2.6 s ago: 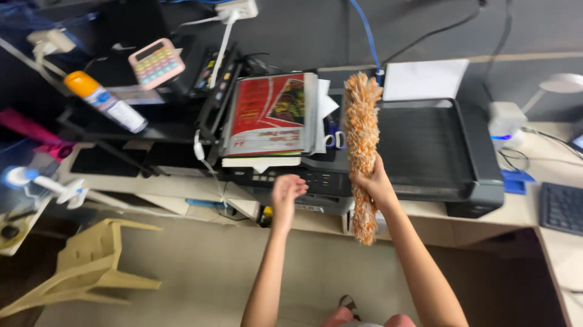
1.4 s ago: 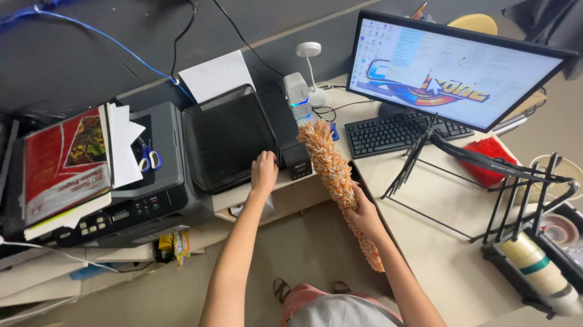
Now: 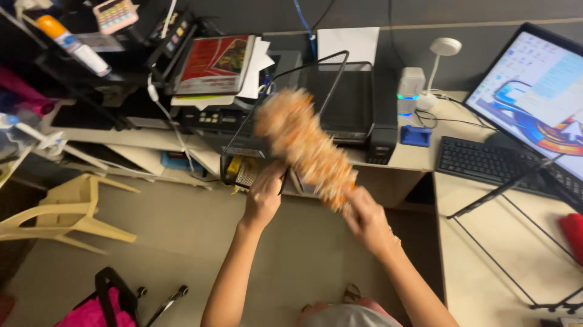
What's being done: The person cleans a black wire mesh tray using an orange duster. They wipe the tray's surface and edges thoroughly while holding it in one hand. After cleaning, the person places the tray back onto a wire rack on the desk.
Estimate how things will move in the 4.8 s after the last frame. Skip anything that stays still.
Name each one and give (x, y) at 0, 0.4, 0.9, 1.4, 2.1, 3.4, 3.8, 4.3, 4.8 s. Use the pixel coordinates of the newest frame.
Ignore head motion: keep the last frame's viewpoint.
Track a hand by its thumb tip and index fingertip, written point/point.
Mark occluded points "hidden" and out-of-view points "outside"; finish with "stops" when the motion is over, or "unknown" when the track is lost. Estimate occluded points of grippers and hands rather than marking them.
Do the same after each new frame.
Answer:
orange fluffy duster: (319, 168) (320, 180) (303, 205) (307, 215) (297, 207) (342, 189) (352, 198) (327, 206) (320, 208)
black wire mesh tray: (284, 123) (233, 179) (233, 194) (238, 186) (229, 195) (246, 198) (262, 197) (241, 190) (224, 184)
left hand: (284, 175)/(284, 165) (257, 225)/(253, 231) (257, 246)/(258, 238) (252, 245)/(252, 223) (253, 239)/(249, 215) (239, 252)/(245, 228) (206, 250)/(241, 223) (279, 228)/(282, 204) (261, 222)/(262, 202)
right hand: (350, 210)/(344, 185) (318, 186)/(322, 174) (295, 200)/(288, 196) (294, 218)/(292, 205) (302, 224)/(304, 211) (339, 201)/(345, 192) (347, 199)/(342, 195) (320, 207)/(318, 201) (325, 233)/(330, 216)

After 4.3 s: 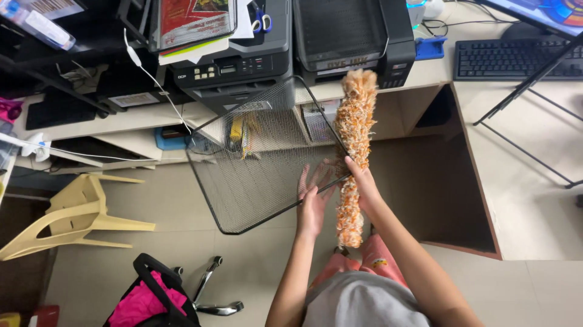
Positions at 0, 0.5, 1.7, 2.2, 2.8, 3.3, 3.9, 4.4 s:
orange fluffy duster: (354, 156) (348, 161) (369, 124) (361, 137) (367, 146) (354, 161) (337, 177) (355, 154)
black wire mesh tray: (266, 156) (245, 154) (265, 146) (260, 146) (269, 147) (258, 143) (231, 147) (243, 137)
left hand: (314, 187)/(308, 165) (289, 189)/(285, 169) (270, 202)/(273, 188) (263, 200)/(268, 185) (256, 201)/(263, 188) (311, 210)/(301, 174) (286, 190)/(278, 175) (272, 197)/(265, 172)
right hand: (348, 159)/(343, 155) (358, 184)/(361, 166) (368, 143)/(369, 131) (366, 156)/(367, 141) (357, 151)/(356, 150) (342, 171)/(345, 168) (353, 200)/(351, 185) (359, 180)/(360, 168)

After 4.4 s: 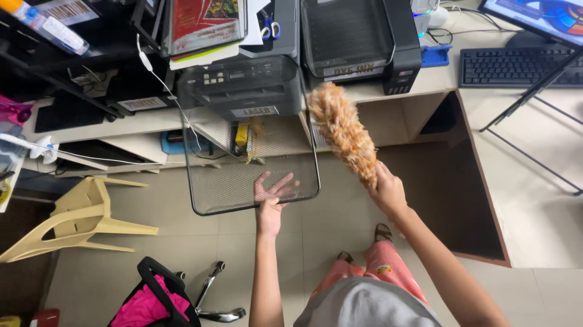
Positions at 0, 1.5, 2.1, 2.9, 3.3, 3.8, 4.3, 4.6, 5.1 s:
orange fluffy duster: (359, 156) (389, 149) (367, 168) (363, 165) (313, 192) (327, 198) (305, 153) (314, 170) (369, 129)
black wire mesh tray: (249, 138) (291, 162) (273, 160) (261, 137) (293, 131) (276, 97) (321, 121) (315, 127) (316, 152)
left hand: (277, 198)/(270, 173) (256, 219)/(276, 195) (318, 187)/(305, 162) (270, 196)/(269, 174) (266, 162)/(274, 149) (234, 140)/(239, 122) (282, 142)/(283, 129) (274, 149)/(274, 138) (280, 159)/(276, 143)
right hand: (363, 183)/(364, 170) (380, 146)/(376, 151) (358, 168)/(357, 167) (370, 183)/(372, 171) (334, 217)/(324, 196) (345, 225)/(342, 209) (316, 175)/(316, 157) (323, 194)/(322, 179) (364, 146)/(368, 134)

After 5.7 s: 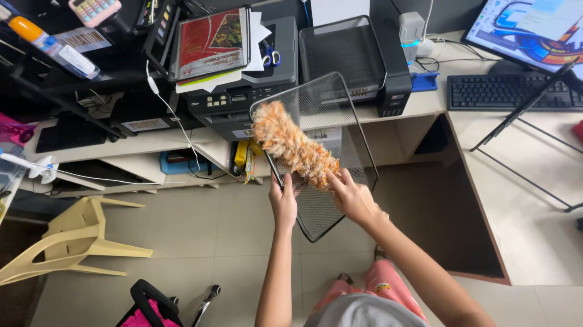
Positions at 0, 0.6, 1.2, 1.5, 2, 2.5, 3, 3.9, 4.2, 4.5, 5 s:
orange fluffy duster: (317, 165) (358, 170) (343, 140) (379, 169) (377, 179) (444, 149) (437, 140) (406, 177) (405, 181) (438, 150) (459, 141)
black wire mesh tray: (315, 153) (288, 130) (309, 139) (308, 136) (336, 129) (366, 159) (391, 161) (361, 169) (371, 169) (381, 171) (361, 166)
left hand: (287, 175)/(278, 162) (279, 169)/(267, 153) (291, 171)/(277, 155) (292, 167)/(277, 152) (317, 161)/(307, 153) (316, 184)/(317, 168) (338, 160)/(340, 148) (341, 172)/(341, 161) (345, 180)/(342, 164) (350, 195)/(359, 185) (325, 213)/(327, 194)
right hand: (334, 192)/(328, 172) (363, 192)/(365, 177) (354, 163)/(353, 154) (385, 193)/(388, 179) (393, 201)/(393, 194) (466, 148)/(445, 145) (440, 184)/(454, 156) (425, 199)/(420, 181) (422, 202)/(418, 184) (446, 162)/(442, 145) (460, 152)/(461, 136)

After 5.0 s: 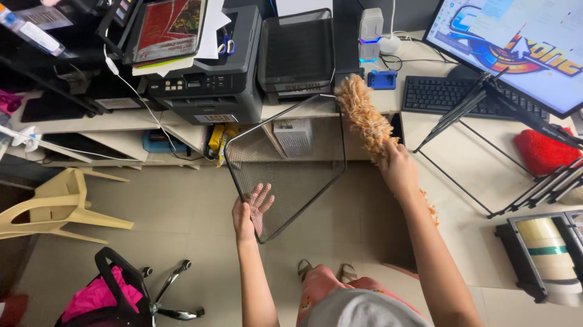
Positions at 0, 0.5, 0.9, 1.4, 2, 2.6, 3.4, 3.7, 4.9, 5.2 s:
orange fluffy duster: (383, 145) (338, 164) (286, 213) (359, 153) (233, 123) (264, 108) (280, 108) (283, 110) (333, 118) (344, 133)
black wire mesh tray: (287, 163) (289, 167) (284, 162) (268, 161) (199, 143) (79, 9) (170, 36) (171, 36) (165, 42) (165, 42)
black wire mesh tray: (296, 51) (296, 51) (296, 51) (296, 51) (296, 51) (296, 51) (296, 51) (296, 51) (294, 61) (296, 69)
left hand: (246, 205)/(253, 188) (242, 194)/(251, 181) (243, 189)/(248, 176) (213, 190)/(222, 173) (179, 155)/(186, 141) (88, 67)/(89, 55) (175, 74)/(182, 66) (170, 74)/(173, 69) (308, 107)/(313, 94) (317, 111)/(319, 104)
right hand: (382, 155)/(385, 141) (351, 183)/(347, 166) (312, 237)/(297, 219) (360, 172)/(361, 157) (254, 148)/(243, 127) (267, 119)/(270, 102) (281, 115)/(285, 99) (284, 117)/(288, 102) (321, 129)/(343, 114) (331, 140)/(355, 129)

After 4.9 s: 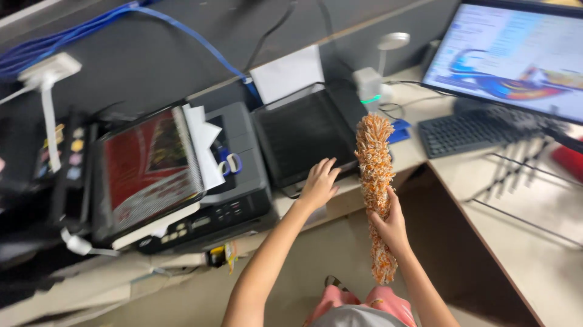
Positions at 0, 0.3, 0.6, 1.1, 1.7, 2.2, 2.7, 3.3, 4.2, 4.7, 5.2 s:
orange fluffy duster: (378, 195) (396, 208) (395, 214) (389, 218) (390, 221) (403, 196) (374, 283) (350, 326) (329, 305) (328, 308) outside
black wire mesh tray: (302, 138) (299, 140) (302, 142) (303, 141) (294, 113) (336, 200) (314, 305) (286, 316) outside (238, 326) (234, 305)
left hand: (338, 186)/(339, 170) (339, 180)/(340, 173) (339, 183)/(338, 169) (334, 167)/(336, 160) (307, 138)/(321, 118) (342, 269)/(376, 253) outside outside outside outside outside
right hand: (370, 213)/(387, 187) (387, 221)/(406, 199) (389, 227)/(407, 204) (385, 231)/(398, 207) (389, 239)/(399, 211) (406, 224)/(393, 201) (373, 276)/(358, 274) outside/(322, 317) outside/(344, 314) (353, 326)/(344, 314) outside

